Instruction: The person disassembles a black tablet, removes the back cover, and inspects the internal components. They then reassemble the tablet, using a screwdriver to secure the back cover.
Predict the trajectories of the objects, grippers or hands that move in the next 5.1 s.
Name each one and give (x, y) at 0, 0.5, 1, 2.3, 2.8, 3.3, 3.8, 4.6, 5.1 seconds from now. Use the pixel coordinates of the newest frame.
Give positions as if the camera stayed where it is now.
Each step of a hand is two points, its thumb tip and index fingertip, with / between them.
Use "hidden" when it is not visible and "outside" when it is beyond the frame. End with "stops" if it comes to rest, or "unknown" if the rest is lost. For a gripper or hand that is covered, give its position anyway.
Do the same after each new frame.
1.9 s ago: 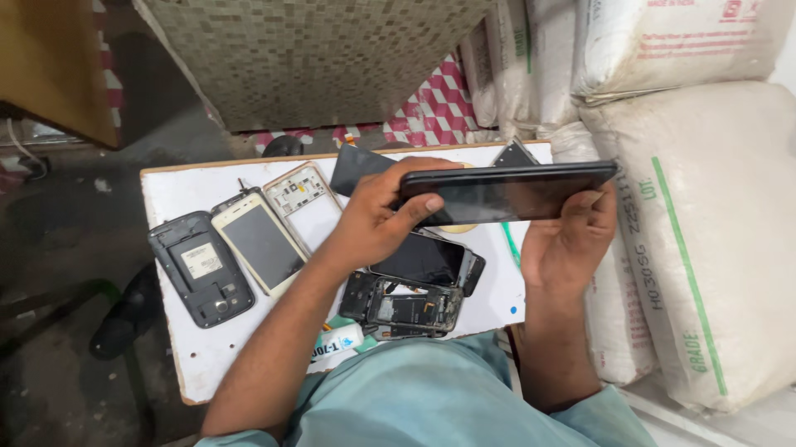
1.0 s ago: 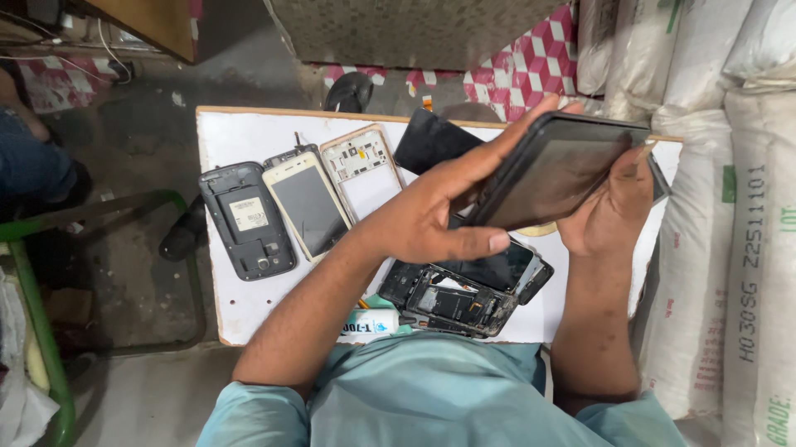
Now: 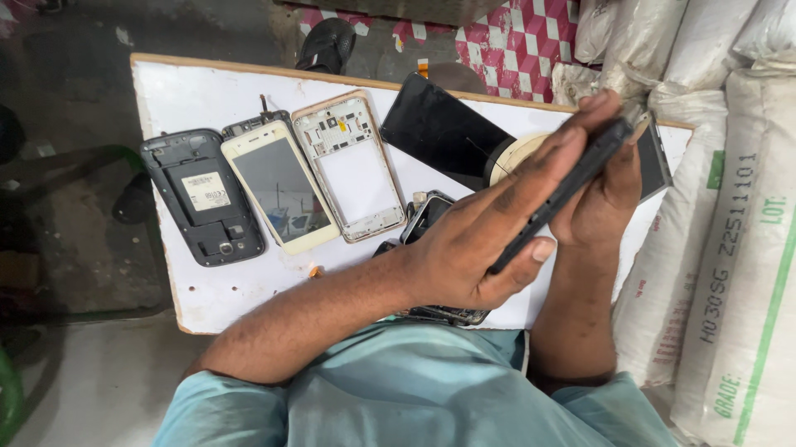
black tablet (screen and circuit board body): (562, 194) (594, 252) (561, 252) (581, 160) (574, 164) (570, 172) (548, 184) (560, 195) (575, 188)
black tablet back cover: (560, 191) (591, 250) (557, 251) (599, 123) (579, 144) (576, 155) (558, 159) (561, 191) (576, 184)
left hand: (553, 244)/(553, 151) (564, 371)/(606, 194) (558, 392)/(585, 175) (530, 211)/(544, 113) (512, 159)/(520, 99) (502, 151)/(509, 126) (481, 142)/(480, 122) (511, 180)/(508, 158) (472, 169)/(469, 143)
right hand: (636, 135)/(593, 112) (648, 161)/(591, 123) (637, 169)/(594, 125) (643, 190)/(676, 129) (615, 203)/(668, 157) (607, 204)/(663, 170) (621, 220)/(641, 174) (580, 232)/(608, 195) (618, 228)/(629, 185)

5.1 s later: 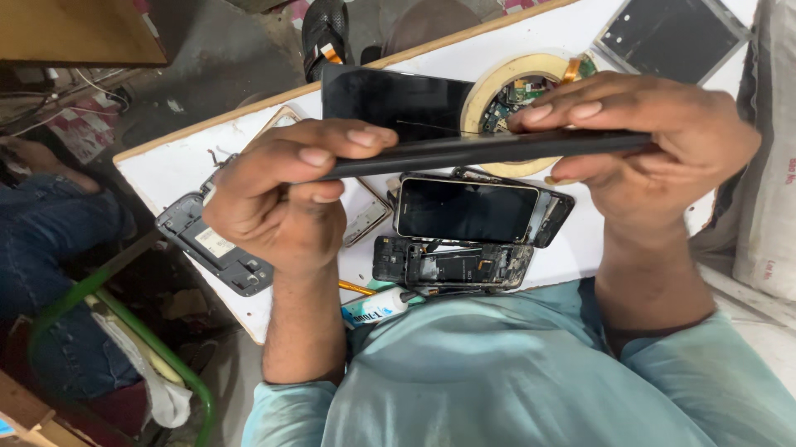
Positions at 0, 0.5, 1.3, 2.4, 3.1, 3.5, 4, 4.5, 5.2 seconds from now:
black tablet (screen and circuit board body): (473, 151) (469, 144) (524, 141) (480, 140) (426, 176) (423, 176) (435, 141) (451, 54) (333, 121)
black tablet back cover: (473, 147) (469, 139) (525, 136) (483, 130) (426, 170) (428, 164) (433, 132) (396, 126) (341, 117)
left hand: (327, 186)/(326, 154) (293, 191)/(281, 153) (335, 193)/(324, 156) (284, 168)/(263, 125) (345, 205)/(333, 174) (377, 222)/(359, 165) (346, 164)/(338, 121) (310, 73)/(268, 22) (379, 183)/outside
right hand: (556, 174)/(572, 108) (613, 169)/(590, 91) (680, 147)/(654, 92) (622, 150)/(620, 91) (480, 195)/(494, 134) (515, 156)/(491, 124) (498, 149)/(527, 91) (596, 52)/(553, 34) (446, 267)/(407, 84)

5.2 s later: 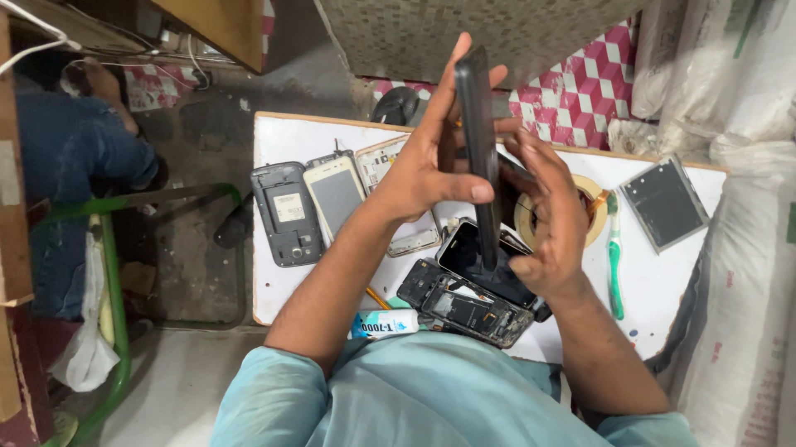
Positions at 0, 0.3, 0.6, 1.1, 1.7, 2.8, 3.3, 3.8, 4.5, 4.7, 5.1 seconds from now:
black tablet (screen and circuit board body): (478, 149) (486, 145) (490, 154) (496, 152) (516, 141) (452, 144) (443, 137) (450, 136) (462, 138) (462, 139) (470, 145)
black tablet back cover: (484, 149) (500, 145) (508, 154) (520, 143) (532, 138) (580, 154) (593, 152) (631, 146) (609, 155) (601, 156) (572, 166)
left hand: (492, 197)/(457, 48) (512, 217)/(465, 61) (511, 208)/(467, 66) (506, 204)/(485, 70) (512, 174)/(486, 53) (401, 120)/(456, 97) (380, 102)/(441, 89) (388, 90)/(480, 61) (410, 115)/(497, 102) (417, 121)/(487, 108) (430, 126)/(478, 119)
right hand: (521, 265)/(531, 148) (494, 244)/(513, 155) (500, 243)/(515, 157) (509, 246)/(528, 146) (535, 214)/(539, 139) (645, 225)/(602, 168) (658, 222)/(607, 191) (727, 171)/(605, 96) (655, 215)/(560, 119) (630, 231)/(569, 124) (602, 248)/(569, 166)

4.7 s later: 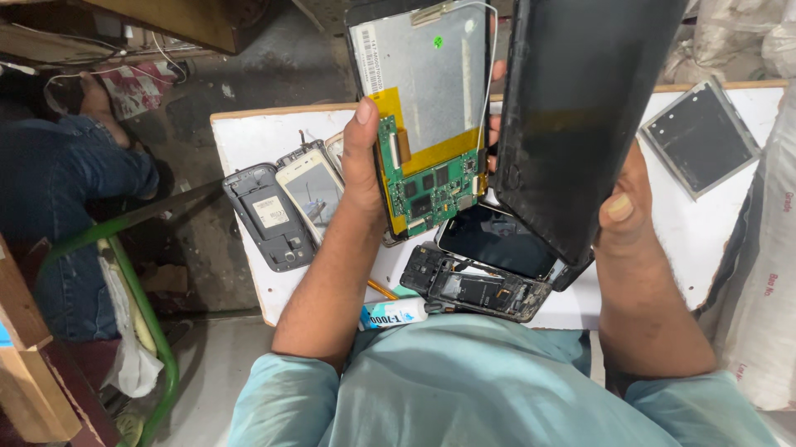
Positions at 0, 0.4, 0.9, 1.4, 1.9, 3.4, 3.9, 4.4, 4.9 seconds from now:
black tablet (screen and circuit board body): (425, 114) (439, 116) (450, 112) (457, 110) (458, 110) (472, 119) (477, 118) (474, 110) (486, 112)
black tablet back cover: (582, 114) (562, 119) (571, 114) (569, 114) (571, 113) (530, 124) (519, 120) (502, 107) (495, 113)
left hand: (363, 109)/(453, 68) (384, 108)/(448, 80) (400, 104)/(456, 68) (411, 108)/(462, 68) (412, 111)/(460, 72) (472, 153)/(478, 76) (478, 150)/(485, 82) (472, 154)/(470, 52) (425, 151)/(482, 57)
right hand: (616, 209)/(546, 74) (599, 216)/(561, 116) (598, 217)/(561, 114) (588, 215)/(567, 106) (585, 217)/(568, 106) (503, 212)/(528, 113) (488, 216)/(526, 108) (472, 223)/(526, 98) (461, 229)/(526, 110)

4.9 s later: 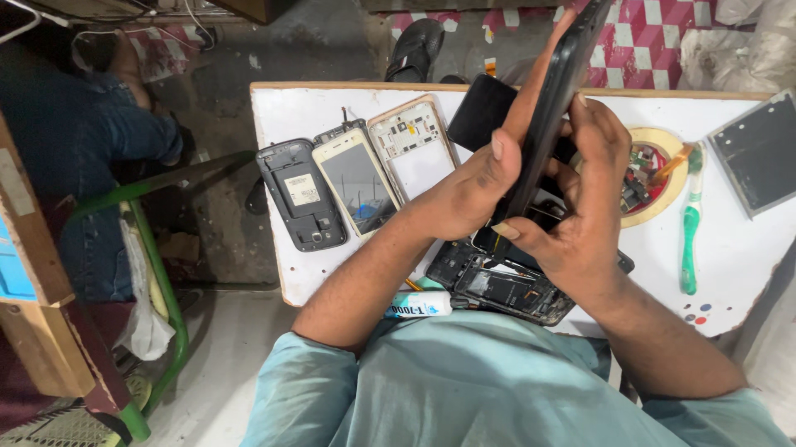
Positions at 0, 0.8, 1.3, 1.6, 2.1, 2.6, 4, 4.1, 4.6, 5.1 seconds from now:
black tablet (screen and circuit board body): (547, 112) (573, 107) (581, 168) (575, 208) (563, 217) (555, 217) (630, 160) (631, 159) (619, 155) (622, 143)
black tablet back cover: (556, 114) (581, 112) (601, 193) (570, 251) (560, 259) (565, 254) (644, 204) (644, 205) (635, 200) (628, 177)
left hand: (490, 147)/(547, 55) (572, 228)/(560, 59) (531, 251)/(601, 107) (514, 278)/(604, 179) (512, 283)/(584, 198) (524, 278)/(569, 200) (526, 256)/(555, 201) (528, 256)/(552, 200) (529, 238)/(545, 196) (539, 205)/(545, 161)
right hand: (503, 228)/(584, 114) (497, 235)/(568, 131) (615, 262)/(731, 135) (589, 277)/(614, 212) (594, 275)/(601, 242) (561, 256)/(577, 230) (720, 214)/(773, 170) (714, 214)/(769, 171) (697, 208)/(744, 173) (692, 193)/(737, 164)

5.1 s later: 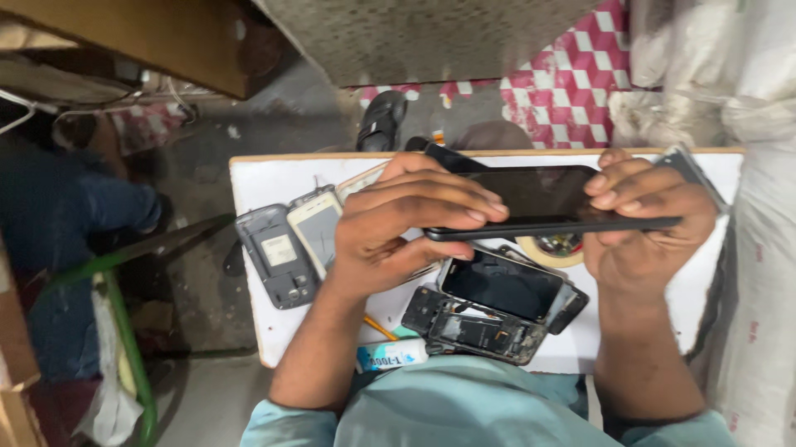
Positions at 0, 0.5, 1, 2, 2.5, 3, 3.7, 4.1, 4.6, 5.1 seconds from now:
black tablet (screen and circuit board body): (541, 201) (535, 192) (540, 191) (493, 200) (533, 231) (530, 236) (508, 239) (480, 246) (493, 242) (488, 223)
black tablet back cover: (550, 228) (553, 228) (542, 222) (523, 229) (538, 271) (549, 290) (522, 287) (522, 296) (527, 295) (509, 301)
left hand: (477, 258)/(477, 221) (489, 240)/(479, 213) (489, 238)/(474, 188) (476, 268)/(480, 229) (476, 299)/(470, 246) (479, 326)/(483, 280) (476, 313)/(465, 266) (505, 323)/(494, 286) (512, 322)/(501, 277) (513, 324)/(510, 287)
right hand: (606, 238)/(638, 212) (582, 241)/(613, 220) (592, 236)/(630, 215) (552, 181)/(559, 182) (581, 196)/(580, 183) (567, 205)/(565, 190) (553, 225)/(545, 196) (540, 319)/(541, 254) (537, 305)/(535, 260) (521, 310)/(535, 280)

